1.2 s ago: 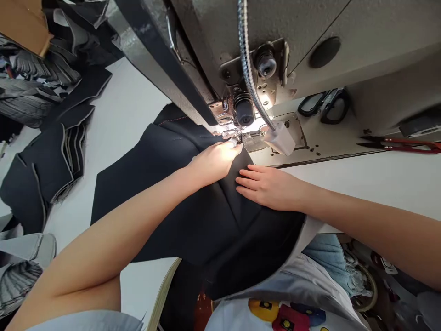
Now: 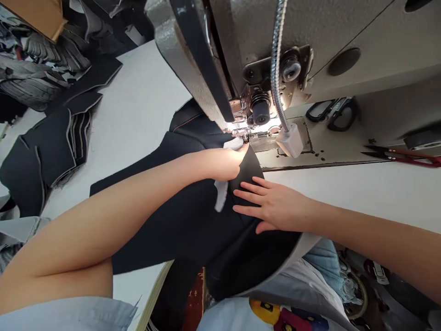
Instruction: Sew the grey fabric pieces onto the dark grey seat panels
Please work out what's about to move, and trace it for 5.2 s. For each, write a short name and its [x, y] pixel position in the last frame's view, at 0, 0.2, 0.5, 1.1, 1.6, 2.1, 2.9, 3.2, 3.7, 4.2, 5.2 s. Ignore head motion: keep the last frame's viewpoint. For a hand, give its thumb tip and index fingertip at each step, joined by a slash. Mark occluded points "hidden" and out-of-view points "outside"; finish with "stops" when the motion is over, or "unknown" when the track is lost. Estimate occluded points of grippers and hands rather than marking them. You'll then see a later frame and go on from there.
dark grey seat panel: [189, 207] [189, 193] [188, 167] [184, 158] [185, 159] [179, 147] [187, 119] [187, 112] [166, 112] [166, 113] [178, 117]
right hand: [257, 234]/[237, 210] [240, 229]/[227, 202] [228, 218]/[220, 191] [234, 225]/[219, 202] [247, 227]/[233, 205] [248, 194]/[236, 176] [244, 170]/[240, 155] [257, 153]/[252, 147] [253, 147]/[244, 149] [248, 147]/[245, 146] [271, 181]/[246, 185]

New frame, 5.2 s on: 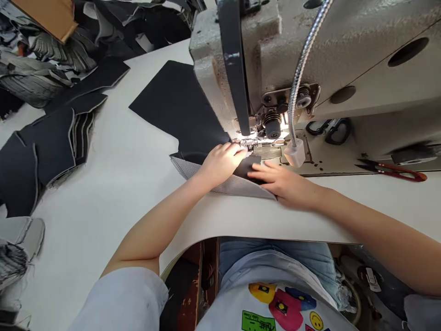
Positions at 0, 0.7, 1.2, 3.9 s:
dark grey seat panel: [189, 124] [196, 125] [193, 126] [207, 117]
left hand: [234, 156]/[244, 153] [247, 153]/[247, 157] [247, 153]/[245, 159] [240, 141]/[239, 138]
right hand: [274, 187]/[250, 190] [271, 191]/[249, 190] [222, 191]/[215, 188] [204, 160]/[205, 151]

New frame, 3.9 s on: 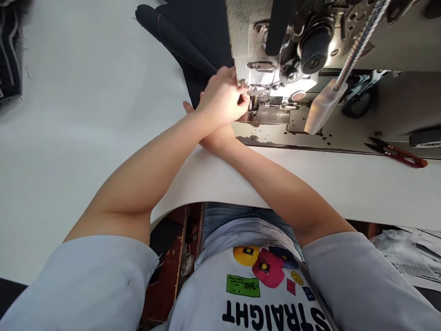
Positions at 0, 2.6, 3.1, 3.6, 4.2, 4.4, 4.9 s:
dark grey seat panel: [200, 41] [141, 52] [141, 52] [141, 52] [136, 50] [147, 52] [157, 58]
rounded grey fabric piece: hidden hidden hidden [271, 190] [205, 141] [207, 139] [212, 156]
left hand: [242, 95]/[240, 91] [278, 163]/[305, 160] [248, 173]/[265, 164] [275, 260]/[285, 202] [184, 117]/[194, 84] [191, 123]/[200, 93] [217, 138]/[227, 123]

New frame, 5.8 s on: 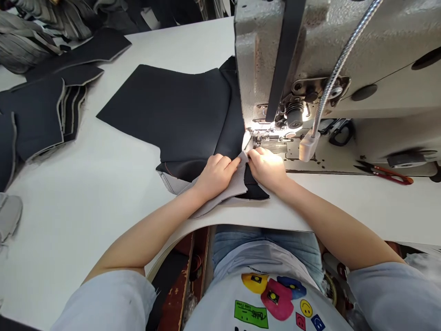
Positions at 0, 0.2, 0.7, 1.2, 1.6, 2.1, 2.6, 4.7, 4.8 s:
dark grey seat panel: [187, 118] [189, 117] [192, 118] [193, 118] [195, 119] stops
rounded grey fabric piece: [226, 187] [228, 187] [232, 185] [232, 187] [238, 184] [244, 185] [245, 185] [244, 192] [245, 191]
left hand: [235, 167]/[237, 160] [238, 167]/[238, 165] [244, 164]/[248, 156] [242, 163]/[248, 158] [245, 158]/[249, 153] [250, 158]/[256, 153] [251, 155]/[256, 153] [267, 166]/[260, 153] [279, 174]/[263, 153]
right hand: [250, 159]/[250, 160] [250, 157]/[249, 158] [255, 151]/[258, 155] [253, 203]/[246, 198] [257, 187]/[255, 190] [267, 186]/[259, 189] [267, 184]/[261, 192] unknown

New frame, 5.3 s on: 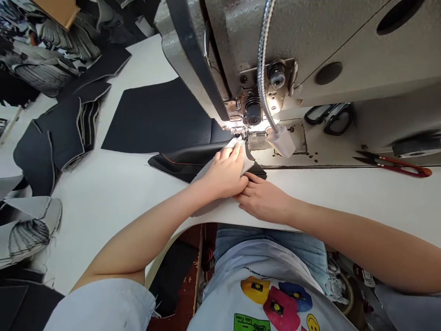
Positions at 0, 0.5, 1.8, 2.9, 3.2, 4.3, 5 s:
dark grey seat panel: [179, 126] [177, 125] [173, 98] [173, 87] [173, 85] [178, 81] [171, 82]
rounded grey fabric piece: [222, 179] [218, 184] [212, 144] [207, 137] [207, 133] [205, 125] [215, 129]
left hand: [240, 174]/[243, 146] [241, 171]/[249, 152] [234, 151]/[243, 158] [238, 150]/[241, 152] [237, 145]/[241, 151] [242, 147]/[240, 143] [213, 115]/[198, 119]
right hand: [240, 203]/[233, 197] [236, 201]/[233, 197] [201, 192]/[207, 175] [257, 158]/[247, 150] [251, 162]/[246, 148] [250, 159]/[245, 150] [246, 170]/[235, 161]

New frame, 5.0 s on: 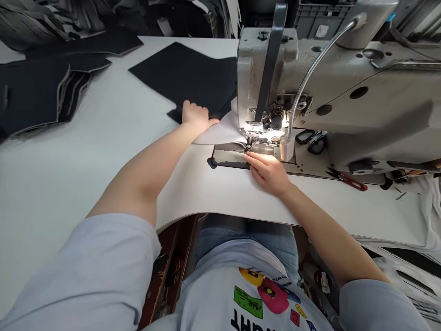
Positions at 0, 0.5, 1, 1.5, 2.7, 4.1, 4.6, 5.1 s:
dark grey seat panel: [196, 83] [154, 216] [158, 222] [21, 2] [180, 104] hidden hidden [205, 129]
rounded grey fabric piece: [222, 131] [238, 191] [239, 192] [156, 28] hidden hidden hidden hidden
rounded grey fabric piece with dark face: hidden hidden hidden hidden hidden outside outside [264, 216]
left hand: [224, 119]/[209, 120] [180, 133]/[170, 116] [142, 155]/[139, 147] [168, 113]/[166, 97] [207, 156]/[217, 151] unknown
right hand: [251, 167]/[242, 159] [249, 181]/[244, 187] [246, 178]/[242, 184] [245, 185]/[235, 183] [244, 183]/[234, 182] outside outside [274, 230]/[269, 211]

